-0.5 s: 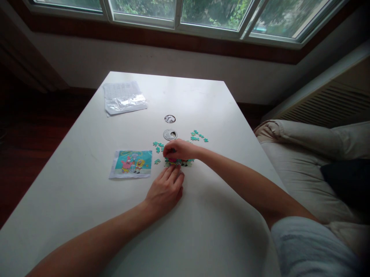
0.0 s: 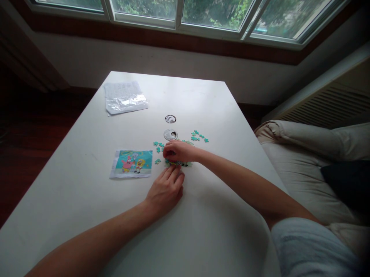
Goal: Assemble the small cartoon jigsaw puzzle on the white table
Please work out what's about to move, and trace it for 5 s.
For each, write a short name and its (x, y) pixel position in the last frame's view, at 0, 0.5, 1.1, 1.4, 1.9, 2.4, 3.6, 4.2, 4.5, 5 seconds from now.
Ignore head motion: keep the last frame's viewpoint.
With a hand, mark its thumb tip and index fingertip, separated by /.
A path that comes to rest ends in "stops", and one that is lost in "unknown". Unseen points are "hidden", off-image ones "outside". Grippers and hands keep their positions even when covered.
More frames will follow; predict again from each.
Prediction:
right hand: (169, 157)/(167, 160) (169, 158)/(167, 160) (176, 160)/(168, 163) (175, 164)/(168, 166) (184, 161)/(175, 161) (187, 160)/(178, 159) (211, 153)/(211, 153) (208, 154)/(203, 153) (205, 145)/(200, 144) (194, 134)/(193, 132)

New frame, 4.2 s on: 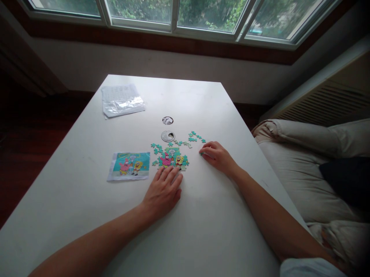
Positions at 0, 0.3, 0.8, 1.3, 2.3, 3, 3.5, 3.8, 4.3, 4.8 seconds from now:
right hand: (204, 155)/(199, 153) (202, 146)/(196, 145) (191, 135)/(190, 133) (191, 134)/(191, 134) (182, 139)/(180, 138) (178, 142)/(177, 140) (181, 140)/(178, 141) stops

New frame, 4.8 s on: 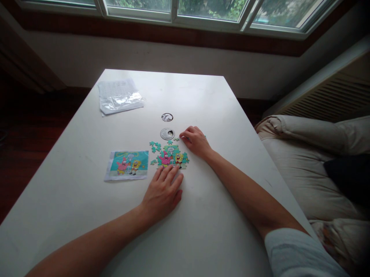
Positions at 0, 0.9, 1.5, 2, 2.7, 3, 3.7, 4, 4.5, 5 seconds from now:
pale green puzzle piece: hidden hidden hidden (160, 178) (160, 178) (160, 178) (159, 174) (157, 172) (153, 170) (153, 170)
right hand: (183, 138)/(179, 138) (186, 136)/(181, 137) (187, 135)/(182, 136) (190, 133)/(184, 133) (207, 125)/(202, 124) (206, 128)/(201, 127) (204, 129)/(201, 129) (202, 129)/(199, 129) (202, 132)/(197, 132) (200, 136)/(197, 135)

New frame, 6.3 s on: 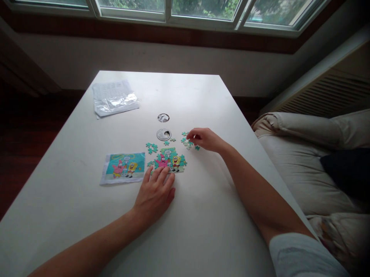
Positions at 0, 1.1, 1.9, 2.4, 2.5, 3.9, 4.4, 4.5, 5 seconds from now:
small teal puzzle piece: (190, 139) (183, 153) (187, 155) (189, 157) (190, 158) (188, 158) (189, 155) (191, 153) (195, 149)
right hand: (191, 140)/(188, 141) (187, 158)/(182, 156) (190, 156)/(187, 156) (191, 159)/(189, 159) (192, 160)/(189, 160) (190, 159)/(188, 159) (192, 156)/(189, 155) (195, 154)/(191, 154) (197, 150)/(194, 150)

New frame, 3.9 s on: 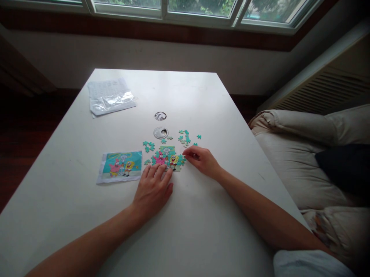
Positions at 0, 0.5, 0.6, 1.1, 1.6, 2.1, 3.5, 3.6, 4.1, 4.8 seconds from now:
partly assembled cartoon jigsaw puzzle: (168, 158) (168, 158) (168, 158) (170, 161) (173, 164) (173, 165) (171, 162) stops
small teal puzzle piece: (184, 155) (186, 152) (188, 150) (192, 147) (190, 149) (189, 150) (190, 150) (190, 150) (191, 149) (193, 152)
left hand: (170, 182)/(173, 171) (169, 182)/(172, 171) (169, 183)/(172, 171) (171, 187)/(175, 174) (172, 189)/(177, 179) (172, 189)/(176, 176) (176, 195)/(182, 184) (176, 196)/(182, 184) (177, 196)/(183, 184) (175, 189)/(178, 171)
right hand: (187, 156)/(185, 156) (189, 154)/(186, 153) (192, 151)/(188, 151) (194, 148)/(191, 148) (192, 149)/(189, 149) (191, 150)/(188, 151) (191, 150)/(189, 152) (191, 150)/(188, 152) (192, 149)/(190, 151) (197, 145)/(194, 146)

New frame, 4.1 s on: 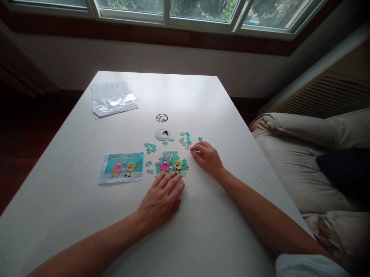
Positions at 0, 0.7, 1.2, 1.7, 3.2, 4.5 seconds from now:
left hand: (178, 198)/(184, 186) (176, 191)/(179, 173) stops
right hand: (194, 151)/(191, 153) (198, 147)/(196, 149) (197, 147)/(195, 149) (188, 136)/(188, 136) (174, 139)/(174, 136) (175, 141)/(173, 137)

